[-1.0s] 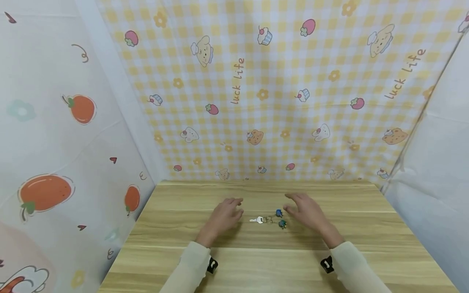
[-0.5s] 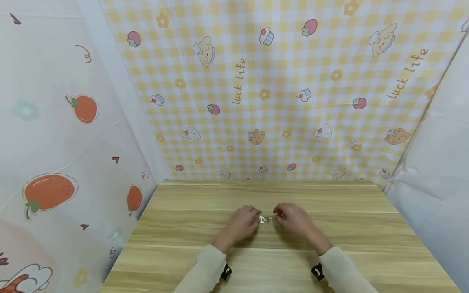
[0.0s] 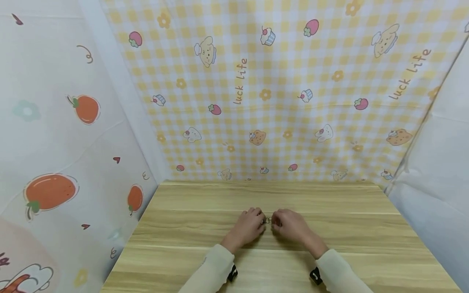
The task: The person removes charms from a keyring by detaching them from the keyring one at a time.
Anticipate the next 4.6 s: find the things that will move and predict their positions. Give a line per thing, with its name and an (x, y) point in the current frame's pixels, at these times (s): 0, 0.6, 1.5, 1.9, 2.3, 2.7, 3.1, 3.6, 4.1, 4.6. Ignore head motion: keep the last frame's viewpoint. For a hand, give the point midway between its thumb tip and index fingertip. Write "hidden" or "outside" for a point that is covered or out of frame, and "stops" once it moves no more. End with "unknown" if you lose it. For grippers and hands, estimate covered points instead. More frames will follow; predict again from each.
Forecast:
left hand: (263, 225) (265, 226) (262, 220) (263, 216) stops
right hand: (271, 227) (271, 228) (271, 219) (270, 215) (270, 214) (267, 213) (267, 212) (267, 213) (266, 214) (266, 218)

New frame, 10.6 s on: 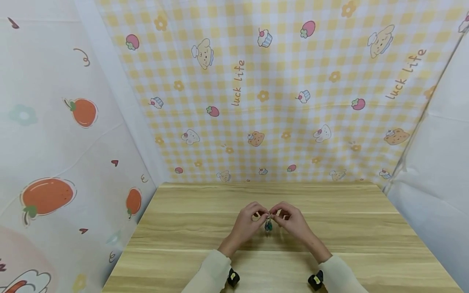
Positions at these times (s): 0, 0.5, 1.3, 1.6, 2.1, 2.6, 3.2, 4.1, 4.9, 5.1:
green charm: (270, 226) (270, 228) (273, 223) (275, 222) (271, 218) (277, 217) (286, 210) (300, 204) (308, 206) (313, 209)
right hand: (269, 216) (268, 217) (273, 213) (276, 212) (277, 211) (278, 208) (286, 202) (300, 194) (316, 198) (321, 201)

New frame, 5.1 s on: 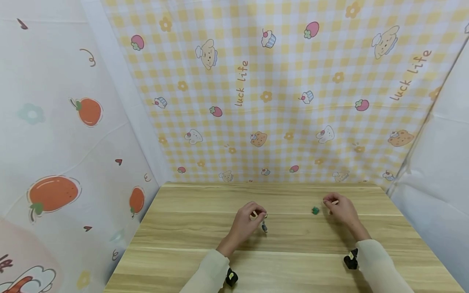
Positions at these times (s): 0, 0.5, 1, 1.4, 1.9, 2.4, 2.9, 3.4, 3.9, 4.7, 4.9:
right hand: (324, 202) (331, 208) (327, 208) (300, 207) (269, 217) (266, 217) (268, 214) (269, 212) stops

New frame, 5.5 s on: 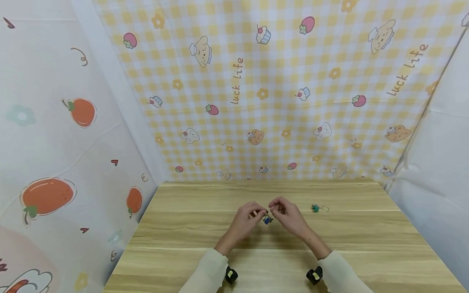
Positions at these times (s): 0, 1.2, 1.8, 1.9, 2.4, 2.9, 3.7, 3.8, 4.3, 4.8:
blue charm: (267, 220) (267, 220) (268, 223) (270, 224) (270, 225) (270, 229) (270, 230) (267, 229) (265, 224) (269, 226)
right hand: (268, 210) (264, 212) (267, 214) (268, 214) (268, 217) (269, 221) (267, 222) (266, 221) (265, 220) (267, 224)

